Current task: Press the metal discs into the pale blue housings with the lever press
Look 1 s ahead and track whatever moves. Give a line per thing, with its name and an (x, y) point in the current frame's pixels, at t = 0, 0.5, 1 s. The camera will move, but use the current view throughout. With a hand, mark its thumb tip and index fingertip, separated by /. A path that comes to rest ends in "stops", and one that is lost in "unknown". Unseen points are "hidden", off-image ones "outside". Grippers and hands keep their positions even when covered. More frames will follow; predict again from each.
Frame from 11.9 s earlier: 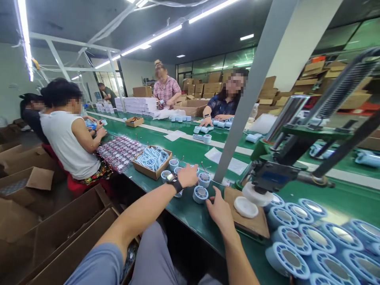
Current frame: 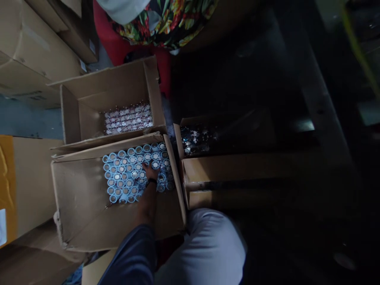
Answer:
bunch of pale blue housings: hidden (149, 178) outside
left hand: (160, 168)/(153, 163) (153, 175)/(147, 174) outside

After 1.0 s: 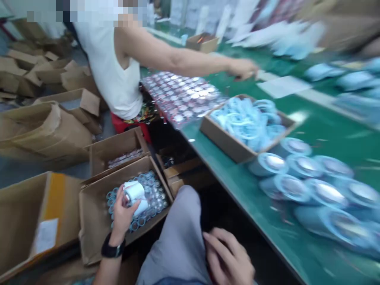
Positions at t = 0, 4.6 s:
left hand: (139, 200)/(132, 190) (199, 249)/(198, 251)

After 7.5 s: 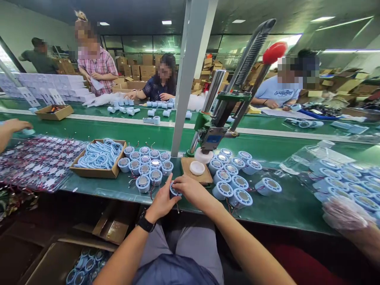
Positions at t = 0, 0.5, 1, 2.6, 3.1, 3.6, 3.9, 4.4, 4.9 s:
pale blue housing with metal disc: (176, 188) (176, 190) (182, 188) (203, 164) (199, 164) (200, 164) (200, 166) (205, 161) (280, 198)
pale blue plastic ring: hidden hidden hidden hidden hidden hidden hidden (121, 151) (173, 194)
left hand: (179, 196)/(173, 172) (112, 170)/(118, 164) (105, 161)/(102, 163) (206, 167)/(204, 156) (196, 179)/(194, 161) (122, 166)/(125, 158) (110, 153)/(107, 150) (127, 152)/(127, 148) (175, 204)/(178, 189)
right hand: (177, 189)/(173, 191) (176, 194)/(173, 185) (178, 193)/(175, 185) (268, 35)/(249, 54) unknown

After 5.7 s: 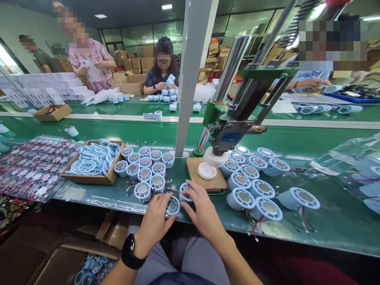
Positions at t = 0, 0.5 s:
pale blue housing with metal disc: (187, 192) (207, 208)
left hand: (172, 213)/(174, 194) (181, 213)/(179, 191)
right hand: (184, 200)/(183, 196) (203, 208)/(207, 193)

